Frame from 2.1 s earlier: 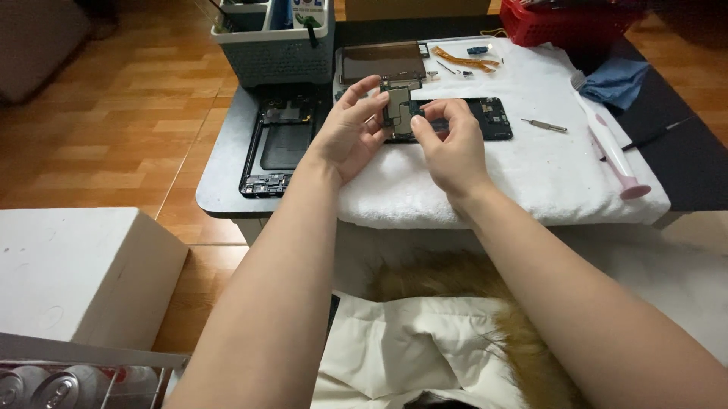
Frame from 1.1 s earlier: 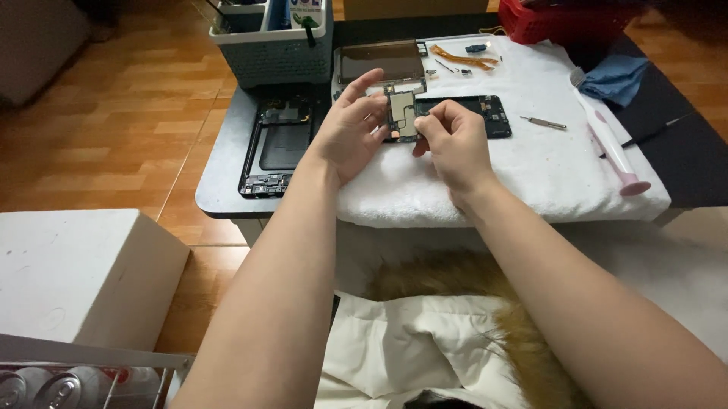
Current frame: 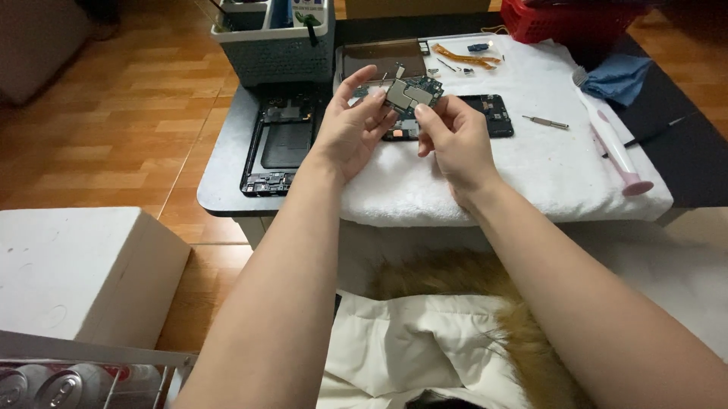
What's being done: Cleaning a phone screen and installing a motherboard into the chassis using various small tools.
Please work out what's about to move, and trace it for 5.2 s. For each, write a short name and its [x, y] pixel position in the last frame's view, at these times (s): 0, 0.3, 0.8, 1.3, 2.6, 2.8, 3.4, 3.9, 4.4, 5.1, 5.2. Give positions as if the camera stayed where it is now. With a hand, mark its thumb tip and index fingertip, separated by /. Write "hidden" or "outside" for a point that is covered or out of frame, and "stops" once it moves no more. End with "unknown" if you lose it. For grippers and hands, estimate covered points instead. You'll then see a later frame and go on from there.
phone motherboard: [409, 94] [416, 91] [358, 75] [345, 121] [348, 122] stops
small blue camera module: [478, 47] [478, 47] [477, 45] [476, 45] [381, 29] [347, 82] [337, 101] [344, 97] [346, 99] [347, 91] [348, 88]
left hand: [383, 94]/[373, 70] [385, 82]/[390, 75] [355, 95]/[360, 83] [310, 76]/[349, 80] [302, 86]/[358, 78] [311, 81]/[365, 82] [318, 77]/[380, 71] [341, 80]/[384, 74] [327, 75]/[379, 71] [327, 72]/[394, 74] [327, 70]/[395, 74]
right hand: [418, 106]/[426, 127] [434, 99]/[433, 118] [458, 55]/[460, 65] [480, 53]/[485, 41] [388, 33]/[384, 28] [357, 84]/[356, 84] [366, 120]/[346, 99] [357, 130]/[337, 107] [353, 128]/[341, 114] [348, 148]/[342, 100] [348, 147]/[343, 96]

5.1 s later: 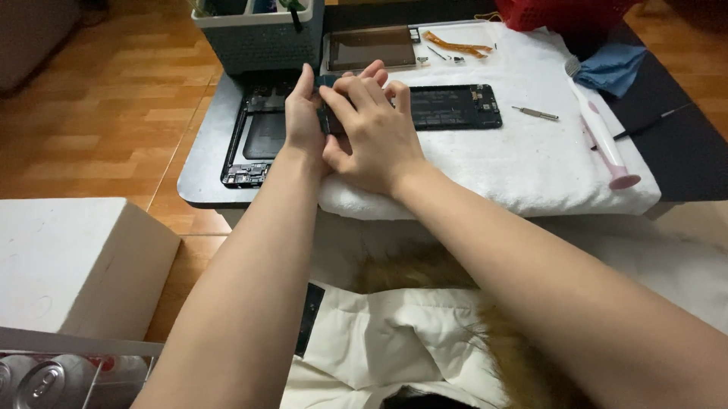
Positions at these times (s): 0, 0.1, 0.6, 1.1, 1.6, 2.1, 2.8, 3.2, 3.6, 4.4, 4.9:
phone motherboard: [330, 118] [330, 119] [334, 116] [334, 113] [336, 116] [336, 115] [337, 109] [339, 109] [340, 106] [337, 104] [342, 107]
left hand: [307, 62]/[378, 64] [307, 59]/[379, 65] [331, 69]/[361, 83] [311, 75]/[353, 88] [329, 79]/[356, 95] [324, 71]/[355, 85] [319, 71]/[345, 82] [331, 70]/[341, 89] [318, 69]/[357, 77] [348, 75]/[361, 90] [338, 67]/[363, 82]
right hand: [330, 142]/[323, 92] [331, 140]/[325, 87] [337, 136]/[336, 102] [335, 133]/[338, 99] [337, 135]/[343, 101] [334, 135]/[338, 102] [330, 129]/[341, 84] [336, 114]/[345, 67] [345, 110]/[352, 49] [338, 114]/[340, 72] [339, 116]/[346, 78]

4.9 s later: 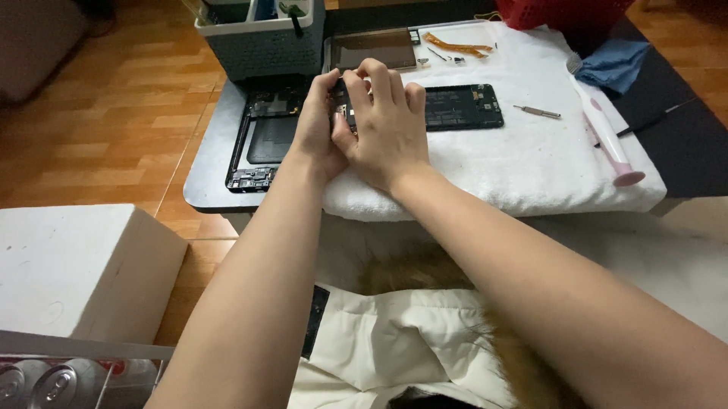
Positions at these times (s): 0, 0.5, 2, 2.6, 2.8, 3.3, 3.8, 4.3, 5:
phone motherboard: [344, 109] [347, 109] [377, 107] [374, 109] [375, 111] [374, 112] [371, 106] [379, 110] [383, 117]
small blue camera module: hidden [355, 79] [381, 73] [381, 74] [384, 76] [385, 77] [376, 76] [383, 74] hidden
left hand: [339, 70]/[363, 84] [346, 71]/[365, 77] [370, 84]/[379, 76] [370, 80]/[373, 80] [374, 82]/[373, 84] [372, 80]/[376, 86] [362, 78]/[368, 85] [381, 79]/[380, 78] [383, 79]/[378, 99]
right hand: [340, 118]/[347, 80] [356, 91]/[355, 62] [407, 74]/[407, 81] [382, 83]/[402, 85] [382, 84]/[403, 85] [382, 78]/[404, 90] [389, 75]/[399, 86] [398, 70]/[406, 84] [403, 70]/[407, 88]

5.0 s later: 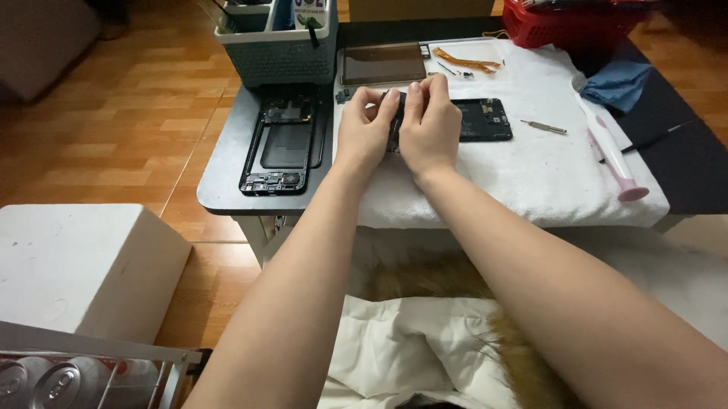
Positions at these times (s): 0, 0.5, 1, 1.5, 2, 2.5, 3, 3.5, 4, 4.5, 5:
phone motherboard: [395, 127] [395, 128] [392, 124] [381, 118] [369, 111] [365, 113] stops
small blue camera module: hidden hidden [395, 98] [369, 109] [344, 120] [344, 120] [344, 119] hidden hidden hidden hidden
blue cleaning cloth: [615, 85] [615, 85] [615, 85] [615, 85] [615, 85] [614, 80] [477, 49] [362, 136] [361, 164] stops
left hand: [396, 91]/[390, 110] [398, 88]/[389, 109] [379, 86]/[389, 107] [330, 72]/[397, 85] [321, 82]/[386, 79] [317, 85]/[381, 80] [311, 84]/[377, 77] [322, 73]/[383, 72] [305, 84]/[377, 79] [308, 85]/[375, 78] [312, 82]/[379, 78]
right hand: [416, 83]/[418, 101] [415, 83]/[418, 98] [413, 81]/[416, 97] [359, 101]/[365, 114] [549, 59]/[549, 51] [616, 85]/[621, 74] [472, 60]/[487, 6] [349, 133]/[348, 108] [351, 144]/[340, 128] [353, 147]/[346, 132] [356, 142]/[345, 126]

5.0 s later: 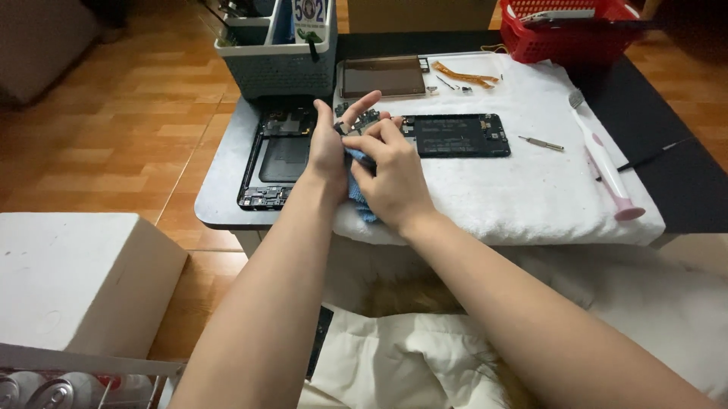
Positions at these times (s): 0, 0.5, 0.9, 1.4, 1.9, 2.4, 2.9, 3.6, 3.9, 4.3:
phone motherboard: [359, 124] [360, 125] [360, 123] [358, 127] [355, 131] [376, 135] [383, 126] [385, 104] [388, 109] [372, 130]
blue cleaning cloth: [359, 190] [362, 190] [364, 187] [366, 196] [384, 184] [425, 145] [440, 136] [449, 149] [437, 137] [565, 95]
left hand: [310, 97]/[377, 93] [317, 98]/[380, 93] [315, 100]/[382, 97] [308, 102]/[378, 96] [305, 103]/[371, 97] [374, 130]/[353, 93] [381, 123]/[368, 58] [404, 100]/[402, 47] [392, 122]/[398, 59] [365, 116]/[347, 68]
right hand: [354, 158]/[342, 143] [356, 158]/[346, 145] [359, 154]/[349, 140] [354, 161]/[345, 148] [374, 145]/[368, 134] [413, 110]/[397, 103] [427, 112]/[415, 103] [417, 145]/[410, 120] [409, 116]/[412, 120] [537, 72]/[539, 62]

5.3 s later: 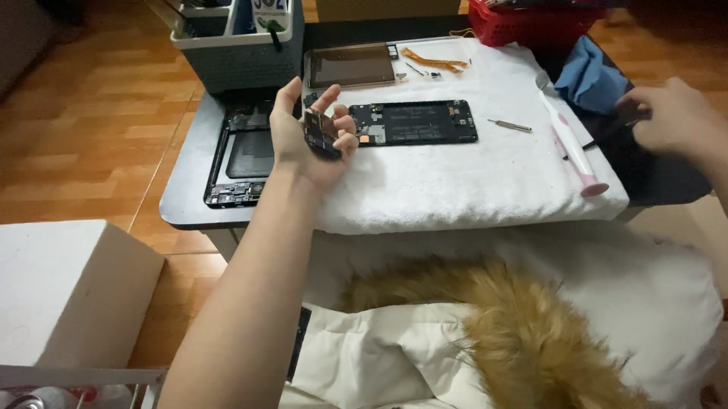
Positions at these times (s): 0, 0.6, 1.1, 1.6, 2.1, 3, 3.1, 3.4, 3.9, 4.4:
phone motherboard: [322, 134] [328, 141] [328, 138] [336, 134] [335, 132] [334, 132] [334, 132] [334, 133] stops
small blue camera module: [325, 153] [335, 153] [336, 154] [344, 151] [345, 151] [345, 153] [346, 153] [346, 153] [351, 160] [348, 161]
thin black brush: [609, 134] hidden hidden [450, 119] [445, 121] [436, 123] stops
left hand: [301, 82]/[333, 91] [322, 122]/[328, 99] [289, 96]/[340, 100] [312, 99]/[355, 96] [287, 97]/[355, 95] [284, 99]/[351, 88] [284, 99]/[351, 88] [281, 99]/[347, 88] stops

